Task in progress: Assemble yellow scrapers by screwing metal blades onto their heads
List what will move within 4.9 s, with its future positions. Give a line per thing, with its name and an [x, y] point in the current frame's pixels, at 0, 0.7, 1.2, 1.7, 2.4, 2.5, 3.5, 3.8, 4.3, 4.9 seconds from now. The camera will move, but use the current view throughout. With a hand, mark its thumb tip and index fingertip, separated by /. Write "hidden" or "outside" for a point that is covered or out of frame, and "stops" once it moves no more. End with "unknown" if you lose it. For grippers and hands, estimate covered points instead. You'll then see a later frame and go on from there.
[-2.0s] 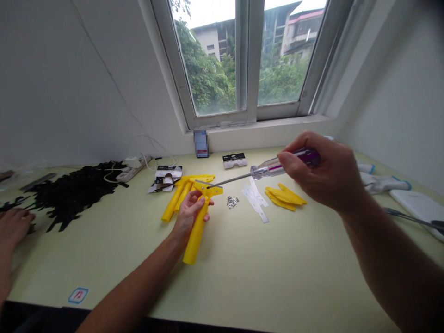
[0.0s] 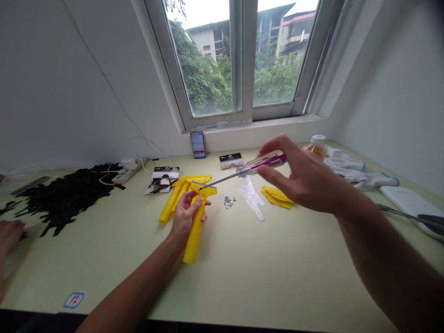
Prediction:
yellow scraper: [196, 226] [196, 227] [197, 228] [197, 229] [196, 226] [196, 227] [193, 224] [193, 225] [188, 222] [196, 226]
purple-handled screwdriver: [250, 168] [253, 165] [244, 164] [247, 165] [252, 167] [251, 170] [243, 171] [235, 174] [237, 173] [335, 234]
left hand: [204, 199]/[198, 195] [202, 199]/[195, 195] [202, 200]/[196, 196] [200, 200]/[195, 195] [202, 200]/[195, 194] [202, 200]/[196, 194] [199, 197]/[193, 194] [200, 198]/[194, 196] [194, 194]/[188, 190] [202, 203]/[199, 193]
right hand: [259, 170]/[259, 158] [266, 156]/[258, 148] [266, 155]/[264, 152] [263, 159]/[256, 143] [261, 167]/[255, 146] [260, 168]/[255, 147] [255, 172]/[253, 147] [255, 173]/[251, 156] [271, 172]/[264, 155] [352, 255]/[350, 234]

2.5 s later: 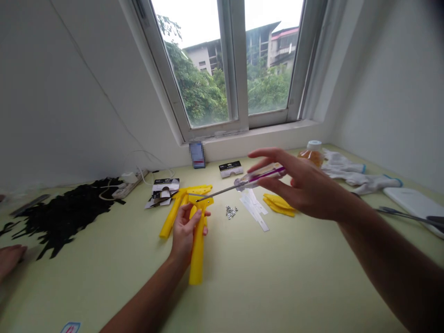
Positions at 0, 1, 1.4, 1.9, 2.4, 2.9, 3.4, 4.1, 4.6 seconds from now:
yellow scraper: [198, 240] [195, 237] [195, 239] [189, 235] [198, 239] [193, 238] [115, 185] [156, 166] [189, 166]
purple-handled screwdriver: [246, 182] [235, 186] [224, 190] [221, 191] [340, 242] [303, 234] [265, 226] hidden hidden
black and white packaging card: [166, 185] [166, 185] [166, 185] [166, 185] [166, 185] [166, 185] [164, 186] [209, 172] [204, 182]
left hand: [203, 211]/[197, 205] [200, 208]/[194, 205] [201, 209]/[195, 207] [195, 206]/[188, 201] [203, 214]/[199, 204] [197, 212]/[190, 216] [115, 167]/[108, 166] [145, 154]/[140, 156] [188, 151]/[182, 152]
right hand: [258, 177]/[251, 156] [253, 180]/[250, 155] [253, 182]/[248, 165] [269, 181]/[261, 163] [364, 263]/[359, 240] [260, 215]/[255, 210] [169, 186]/[169, 180] [224, 182]/[215, 157] [224, 195]/[209, 167]

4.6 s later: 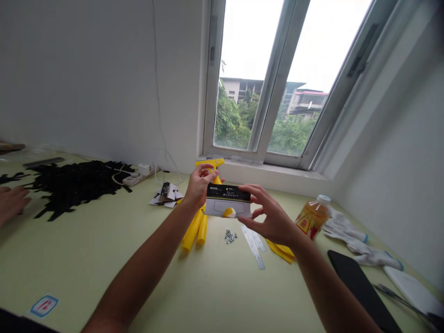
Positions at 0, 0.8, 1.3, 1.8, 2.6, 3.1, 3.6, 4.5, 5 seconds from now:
yellow scraper: [216, 181] [235, 205] [239, 211] [242, 210] [250, 199] [257, 205] stops
black and white packaging card: [228, 201] [238, 186] [245, 187] [245, 189] [269, 183] [273, 204] [267, 203] [271, 203] [271, 203]
black and white packaging card: [237, 193] [237, 193] [237, 193] [237, 193] [237, 193] [237, 193] [237, 193] [184, 179] [178, 188]
left hand: [222, 170]/[213, 167] [239, 187]/[238, 181] [246, 195]/[246, 192] [244, 193]/[244, 184] [217, 172]/[219, 173] [204, 175]/[204, 178] [141, 148]/[138, 142] [162, 156]/[162, 157] [203, 188]/[198, 188]
right hand: [242, 218]/[237, 190] [249, 199]/[248, 182] [251, 195]/[258, 176] [253, 195]/[258, 177] [273, 184]/[276, 186] [276, 200]/[280, 201] [258, 195]/[262, 189] [174, 175]/[190, 165] [258, 220]/[256, 218]

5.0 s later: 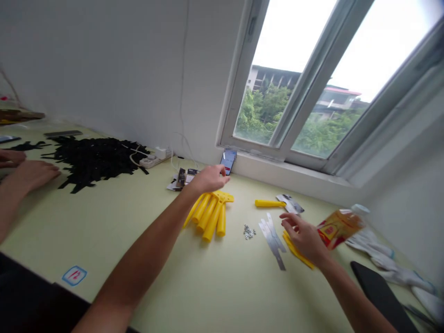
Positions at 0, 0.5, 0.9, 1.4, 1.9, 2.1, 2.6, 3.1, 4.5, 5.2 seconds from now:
yellow scraper handle: [213, 220] [213, 218] [213, 219] [223, 213] [241, 215] [249, 217] [248, 222] [253, 229] [244, 277] [242, 275]
metal blade: hidden hidden hidden hidden hidden hidden [277, 235] [280, 235] [271, 244] [261, 243]
left hand: [229, 180]/[224, 179] [223, 202]/[221, 195] [227, 205]/[225, 198] [238, 199]/[231, 193] [253, 200]/[240, 191] [263, 205]/[249, 195] [262, 209]/[250, 197] [265, 211]/[256, 205] [272, 251]/[268, 242] [263, 235]/[259, 243]
right hand: [284, 222]/[281, 219] [297, 239]/[291, 237] [278, 226]/[272, 215] [272, 235]/[263, 212] [275, 232]/[267, 204] [281, 237]/[269, 210] [285, 257]/[267, 224] [281, 240]/[272, 203] [267, 238]/[262, 207] unknown

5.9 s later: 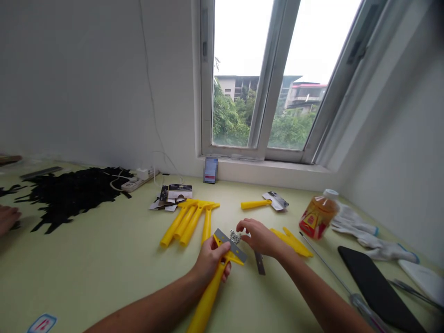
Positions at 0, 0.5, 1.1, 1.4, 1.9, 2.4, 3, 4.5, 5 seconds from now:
metal blade: [230, 245] [230, 243] [230, 243] [230, 242] [232, 244] [231, 244] [234, 240] [225, 230] [231, 232]
yellow clamp plate: hidden hidden hidden [285, 241] [281, 237] [268, 232] [248, 225] [229, 241] [235, 245]
left hand: [232, 238]/[226, 243] [232, 239]/[226, 242] [232, 238]/[226, 242] [231, 238]/[225, 241] [230, 238]/[225, 240] [228, 238]/[226, 239] [228, 242]/[231, 235] [232, 237]/[229, 240] [238, 243]/[233, 244]
right hand: [242, 236]/[238, 233] [242, 236]/[236, 237] [247, 231]/[243, 230] [276, 232]/[271, 227] [286, 240]/[278, 229] unknown

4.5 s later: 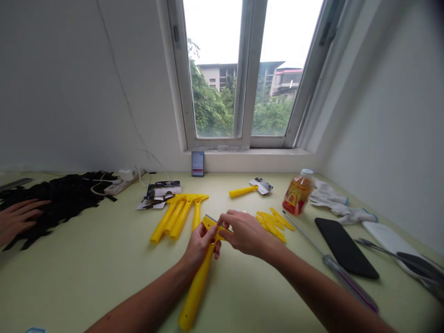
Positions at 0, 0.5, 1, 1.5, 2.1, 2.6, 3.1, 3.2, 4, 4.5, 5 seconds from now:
yellow scraper handle: [202, 273] [199, 274] [200, 273] [195, 271] [191, 253] [191, 256] [191, 255] [190, 260] [195, 279] [197, 278] [221, 235]
metal blade: [212, 219] [217, 220] [217, 220] [215, 220] [206, 212] [206, 214] [208, 214] [208, 215] [218, 226] [225, 234] [225, 225]
yellow clamp plate: [215, 228] [221, 232] [220, 233] [217, 230] [203, 217] [203, 219] [204, 219] [204, 220] [215, 234] [219, 238] [220, 234]
left hand: [218, 225]/[217, 228] [223, 230]/[219, 231] [219, 230]/[220, 232] [220, 229]/[216, 237] [208, 217]/[204, 222] [210, 219]/[207, 224] [210, 220]/[207, 225] [210, 219]/[207, 225] [224, 233]/[219, 234] [223, 241]/[222, 240] [221, 240]/[214, 211]
right hand: [220, 230]/[220, 229] [224, 226]/[217, 218] [223, 233]/[217, 217] [221, 228]/[217, 214] [227, 228]/[225, 230] [224, 231]/[220, 236] [225, 230]/[224, 231] [225, 230]/[223, 232] [216, 227]/[216, 228] [212, 228]/[212, 217] [219, 228]/[222, 210]

